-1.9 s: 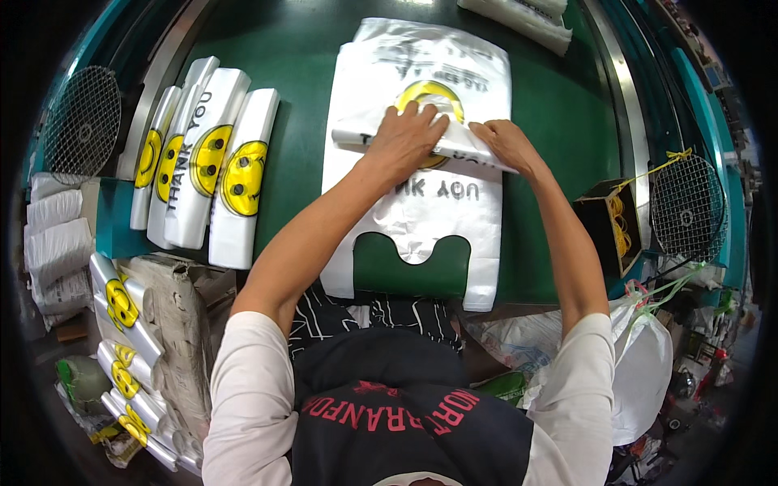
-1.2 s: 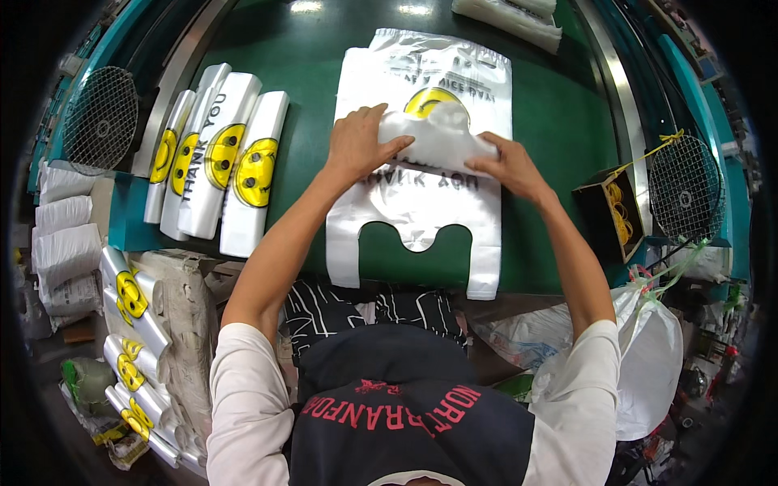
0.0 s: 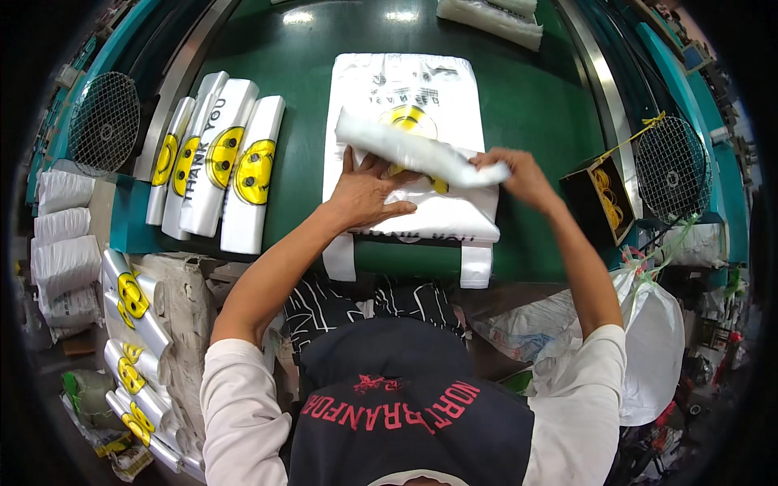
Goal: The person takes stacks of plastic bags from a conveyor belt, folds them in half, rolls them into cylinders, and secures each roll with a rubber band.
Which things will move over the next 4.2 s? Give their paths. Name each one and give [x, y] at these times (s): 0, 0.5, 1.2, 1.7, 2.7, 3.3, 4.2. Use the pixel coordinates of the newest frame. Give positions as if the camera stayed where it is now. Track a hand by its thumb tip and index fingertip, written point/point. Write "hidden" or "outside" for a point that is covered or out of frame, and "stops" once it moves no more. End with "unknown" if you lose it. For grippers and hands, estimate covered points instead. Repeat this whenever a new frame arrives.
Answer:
smiley plastic bag stack: [416, 188] [414, 198] [422, 186] [454, 186] [190, 168] [156, 175] [156, 175]
smiley plastic bag stack: [405, 103] [405, 103] [405, 103] [405, 103] [406, 150] [404, 153] [404, 145]
yellow rubber band: hidden hidden [607, 198] [601, 169] hidden hidden hidden
left hand: [412, 211]/[413, 173] [375, 231]/[397, 197] [423, 195]/[404, 167] [449, 203]/[443, 202] [192, 152]/[169, 135] [325, 209]/[343, 199] [394, 218]/[407, 195]
right hand: [494, 176]/[484, 169] [455, 247]/[445, 204] [607, 206]/[609, 204] [600, 184]/[601, 178] [421, 247]/[423, 215] [500, 250]/[480, 225] [442, 210]/[435, 194]

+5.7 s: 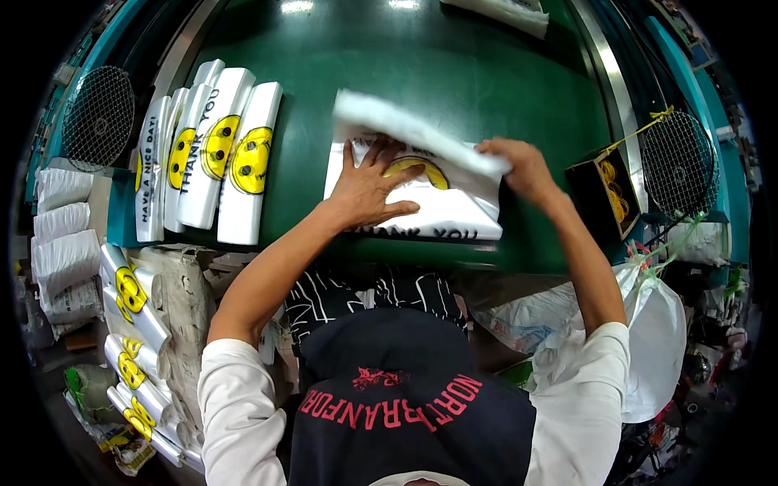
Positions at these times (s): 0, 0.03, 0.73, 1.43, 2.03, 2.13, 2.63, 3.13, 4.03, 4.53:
smiley plastic bag stack: [416, 182] [417, 182] [421, 176] [425, 191] [506, 186] [508, 198] [200, 155] [182, 171] [198, 126] [198, 126]
smiley plastic bag stack: hidden hidden hidden hidden hidden hidden outside [492, 1] [447, 159] [451, 95]
smiley plastic bag stack: hidden hidden hidden hidden hidden hidden outside [492, 1] [445, 160] [451, 95]
smiley plastic bag stack: hidden hidden hidden hidden hidden hidden outside [492, 1] [447, 159] [451, 95]
yellow rubber band: hidden hidden hidden [615, 187] [550, 195] [553, 235] hidden hidden hidden hidden
left hand: [416, 211]/[419, 166] [416, 211]/[415, 172] [384, 168]/[377, 152] [421, 176]/[406, 191] [488, 204]/[494, 204] [473, 229]/[483, 220] [186, 161]/[189, 163] [166, 173]/[157, 173] [349, 226]/[356, 195] outside
right hand: [498, 164]/[486, 151] [495, 173]/[485, 158] [460, 157]/[475, 156] [619, 188]/[618, 186] [537, 192]/[528, 166] [551, 180]/[528, 155] [448, 91]/[447, 57] [494, 12]/[493, 11] [502, 238]/[478, 215] [614, 12]/[588, 6]

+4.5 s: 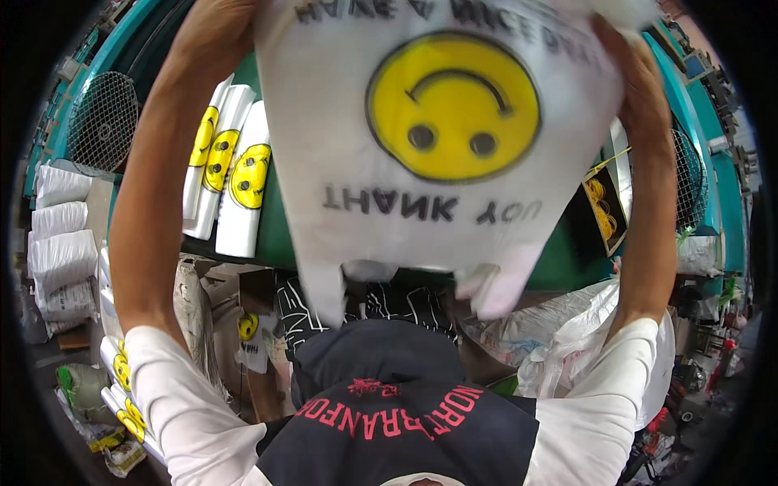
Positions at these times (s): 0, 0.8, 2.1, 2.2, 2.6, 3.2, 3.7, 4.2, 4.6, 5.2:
smiley plastic bag stack: [444, 122] [387, 144] [397, 149] [396, 138] [402, 125] [410, 197] [407, 204] [418, 177] [426, 208] [470, 194]
smiley plastic bag stack: [444, 122] [387, 143] hidden hidden [387, 133] stops
smiley plastic bag stack: [444, 122] [387, 146] hidden hidden hidden hidden hidden hidden hidden hidden
yellow rubber band: hidden hidden hidden hidden hidden hidden hidden hidden [604, 209] [588, 187]
left hand: outside [322, 191]/[312, 155] [396, 226]/[409, 182] [394, 238]/[407, 185] [405, 164]/[422, 142] [402, 224]/[394, 190] [369, 237]/[371, 213] [413, 177]/[390, 153] [417, 172]/[409, 199] [434, 182]/[454, 192]
right hand: [607, 37]/[584, 30] [426, 211]/[442, 165] [442, 200]/[433, 174] [448, 213]/[436, 185] [455, 142]/[470, 160] [493, 185]/[482, 171] [451, 247]/[442, 209] [575, 157]/[577, 160] [603, 219]/[607, 217] [593, 199]/[594, 189]

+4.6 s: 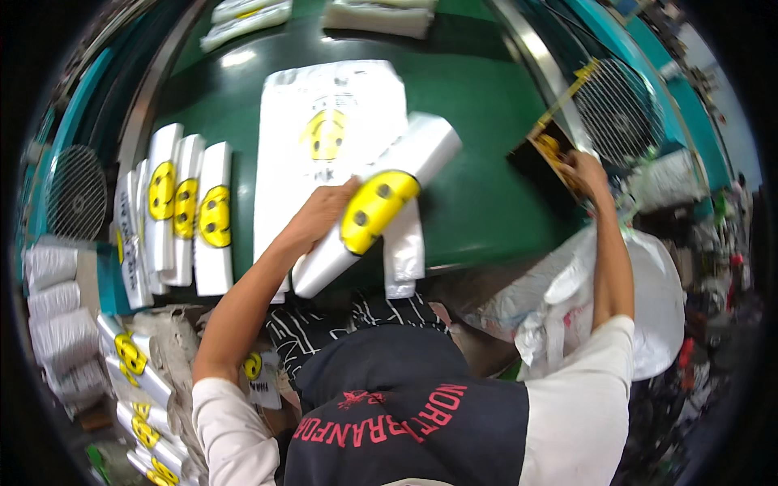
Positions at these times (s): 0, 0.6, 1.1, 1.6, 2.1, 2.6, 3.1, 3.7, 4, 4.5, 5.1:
smiley plastic bag stack: [129, 241] [129, 241] [129, 241] [129, 241] [129, 241] [129, 241] [129, 241] [129, 241] [136, 231] [178, 221] [218, 228]
smiley plastic bag stack: [163, 194] [163, 194] [163, 194] [163, 194] [163, 194] [174, 193] [252, 184] [211, 208] [185, 210] stops
smiley plastic bag stack: [374, 207] [410, 192] [212, 259] [198, 226] [142, 227] [155, 203] [234, 199] [221, 228] [214, 217] stops
rolled smiley bag bundle: [214, 217] [214, 217] [214, 217] [214, 217] [214, 217] [221, 215] [342, 182] [335, 175] stops
rolled smiley bag bundle: [186, 209] [186, 209] [186, 209] [186, 209] [186, 209] [201, 205] [314, 181] [306, 179] stops
rolled smiley bag bundle: hidden hidden hidden hidden hidden [182, 204] [182, 204] [182, 204] [182, 204] [209, 206] [240, 217]
rolled smiley bag bundle: hidden hidden hidden hidden hidden hidden hidden hidden hidden [138, 228] [143, 194]
yellow rubber band: [562, 160] [532, 141] [458, 176] [255, 171] hidden hidden hidden hidden hidden hidden hidden
left hand: [359, 176]/[362, 204] [364, 176]/[392, 183] [309, 213]/[359, 202] [207, 227]/[219, 230] [148, 213]/[139, 214] [199, 200]/[168, 180] [290, 181]/[285, 173] [194, 208]/[185, 197] [157, 242]/[137, 242] [198, 223]/[186, 207] [160, 207]/[143, 188]
right hand: [563, 170]/[567, 167] [541, 151]/[539, 141] [440, 140]/[399, 147] [361, 212]/[338, 169] [258, 255]/[247, 222] [217, 211]/[223, 169] [332, 184]/[327, 143] [254, 175]/[255, 168] [220, 189]/[219, 168] [211, 200]/[213, 184] [203, 191]/[208, 184]

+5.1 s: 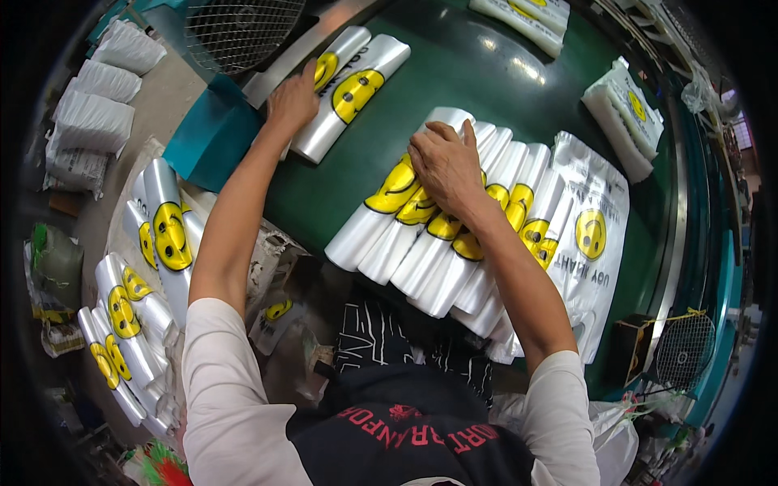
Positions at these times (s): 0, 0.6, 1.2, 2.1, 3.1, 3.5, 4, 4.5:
smiley plastic bag stack: [391, 194] [397, 183] [397, 183] [367, 148] [315, 115] stops
smiley plastic bag stack: [480, 225] [481, 240] [497, 231] [428, 174] [410, 143] stops
smiley plastic bag stack: [450, 225] [450, 225] [450, 225] [407, 161] [378, 135] stops
smiley plastic bag stack: [588, 237] [588, 237] [588, 237] [588, 237] [566, 258] [564, 267] [567, 280] [564, 259]
rolled smiley bag bundle: [541, 255] [541, 255] [541, 255] [487, 211] [485, 219] stops
rolled smiley bag bundle: [525, 243] [525, 243] [525, 243] [472, 196] [436, 170] stops
rolled smiley bag bundle: [432, 213] [430, 194] [430, 194] [389, 155] [345, 123] stops
rolled smiley bag bundle: [319, 75] [345, 169] [365, 160] [331, 141] [275, 115] stops
rolled smiley bag bundle: [354, 97] [369, 168] [385, 163] [349, 143] [294, 114] stops
left hand: [318, 102]/[313, 66] [385, 195]/[352, 130] [387, 179]/[365, 116] [352, 152]/[331, 95] [507, 283]/[528, 252] [511, 258]/[526, 232] [483, 321]/[501, 292] [517, 304]/[550, 284]
right hand: [411, 148]/[418, 146] [476, 236]/[486, 204] [408, 249]/[433, 202] [450, 205]/[493, 183] [546, 308]/[553, 299] [545, 312]/[541, 295] [555, 360]/[567, 338] [548, 295]/[558, 288]

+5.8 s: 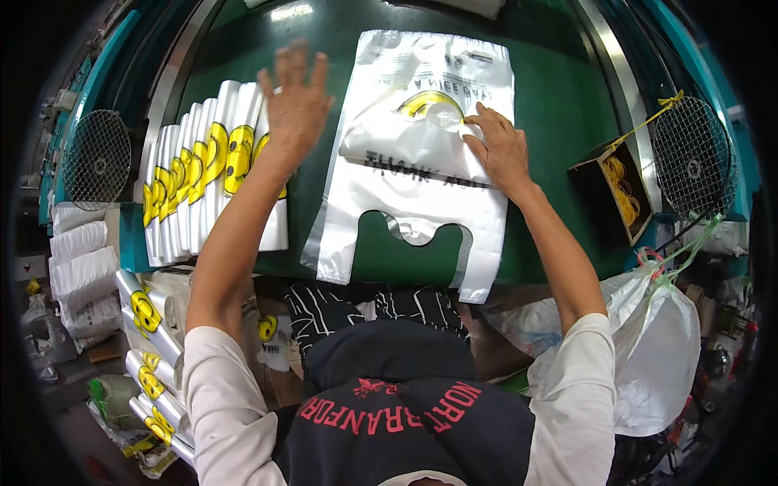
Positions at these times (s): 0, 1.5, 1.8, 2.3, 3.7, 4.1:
smiley plastic bag stack: [425, 122] [436, 190] [434, 199] [431, 184] [500, 243] [337, 338]
yellow rubber band: hidden hidden hidden hidden [578, 220] [587, 294]
left hand: [328, 97]/[332, 83] [429, 218]/[426, 179] [425, 240]/[438, 193] [387, 195]/[380, 182] [490, 266]/[494, 257] [358, 319]/[351, 283]
right hand: [466, 140]/[471, 122] [518, 171]/[511, 156] [480, 233]/[479, 182] [483, 189]/[495, 178] [550, 220]/[536, 198] [610, 286]/[545, 262]

